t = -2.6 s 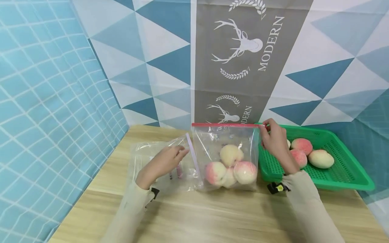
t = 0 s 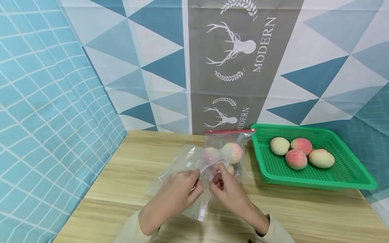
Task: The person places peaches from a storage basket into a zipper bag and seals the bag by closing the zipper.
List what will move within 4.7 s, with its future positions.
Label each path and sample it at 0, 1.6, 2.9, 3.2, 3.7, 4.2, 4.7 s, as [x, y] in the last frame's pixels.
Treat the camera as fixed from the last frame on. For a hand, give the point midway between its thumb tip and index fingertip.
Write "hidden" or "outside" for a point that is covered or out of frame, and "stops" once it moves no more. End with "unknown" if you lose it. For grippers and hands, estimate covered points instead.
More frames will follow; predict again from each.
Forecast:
lilac-zipper clear bag: [185, 181] [200, 185] [193, 177] [193, 176] [195, 178] stops
mostly pink peach: [296, 159] [296, 159] [294, 160] [294, 162] [293, 165] [294, 151] [288, 144]
left hand: [193, 186] [190, 174] stops
right hand: [206, 182] [223, 190] [293, 157] [292, 159] [289, 160] [294, 146] [295, 138]

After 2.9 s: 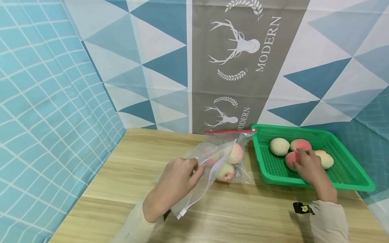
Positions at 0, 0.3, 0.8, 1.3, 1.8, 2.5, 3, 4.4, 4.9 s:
lilac-zipper clear bag: [196, 177] [196, 176] [198, 178] [198, 178] [198, 178] [199, 178] [197, 187] [202, 190] [202, 184]
mostly pink peach: [295, 161] [295, 163] [294, 166] [296, 152] [292, 145] [248, 161] [222, 172] hidden [192, 190]
left hand: [195, 173] [196, 173] [197, 174] [195, 173] [196, 173] [203, 179] [196, 177] [188, 170] [177, 164]
right hand: [294, 157] [292, 159] [290, 160] [296, 147] [298, 138] [252, 154] [224, 168] [217, 196] [224, 185]

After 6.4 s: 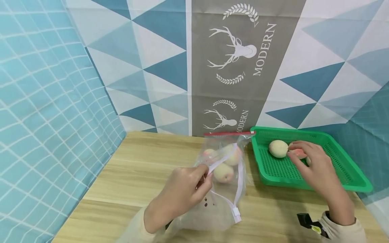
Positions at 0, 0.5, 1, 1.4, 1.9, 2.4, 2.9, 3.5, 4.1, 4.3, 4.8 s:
oval cream peach with pink tip: [316, 159] [315, 159] [314, 163] [312, 166] [313, 158] [294, 158] [268, 160] [253, 167] [223, 177] [221, 184] [221, 191]
right hand: [288, 152] [310, 154] unknown

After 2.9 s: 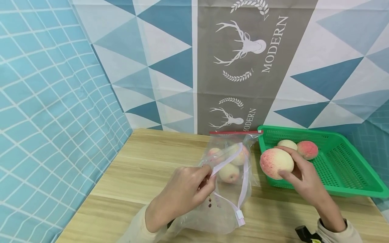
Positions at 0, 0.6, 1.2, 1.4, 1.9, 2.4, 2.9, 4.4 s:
lilac-zipper clear bag: [216, 200] [215, 199] [211, 202] [210, 201] [212, 201] [213, 200] [215, 203] [207, 211]
oval cream peach with pink tip: [277, 163] [260, 172] [227, 182] [226, 188] [226, 195] [215, 191] [215, 191] hidden
left hand: [206, 182] [205, 181] [202, 179] [202, 178] [204, 181] [202, 179] [203, 182] [209, 198]
right hand: [277, 161] [261, 170] [227, 183] [224, 190] [225, 193] [234, 190] [299, 154] unknown

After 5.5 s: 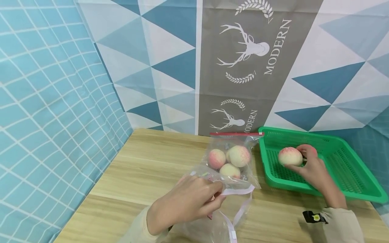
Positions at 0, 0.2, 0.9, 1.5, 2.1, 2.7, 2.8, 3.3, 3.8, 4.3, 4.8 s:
lilac-zipper clear bag: [214, 213] [215, 212] [215, 211] [216, 209] [216, 206] [209, 207] [209, 208] [204, 208] [204, 201] stops
round cream peach with pink blush: [291, 157] [288, 157] [287, 154] [283, 155] [274, 167] [235, 202] [232, 203] [206, 214] [200, 203] stops
left hand: [215, 199] [216, 199] [214, 197] [215, 196] [214, 192] [211, 189] [211, 190] [208, 190] [203, 186] stops
right hand: [290, 159] [290, 160] [289, 157] [287, 160] [275, 173] [232, 207] [228, 209] [206, 216] [202, 207] [219, 200] [253, 177]

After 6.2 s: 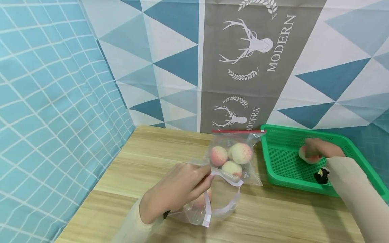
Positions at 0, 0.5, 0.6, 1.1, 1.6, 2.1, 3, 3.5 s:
pink and cream peach: [319, 159] [322, 163] [322, 163] [317, 153] [312, 153] [296, 160] [254, 194] [229, 196]

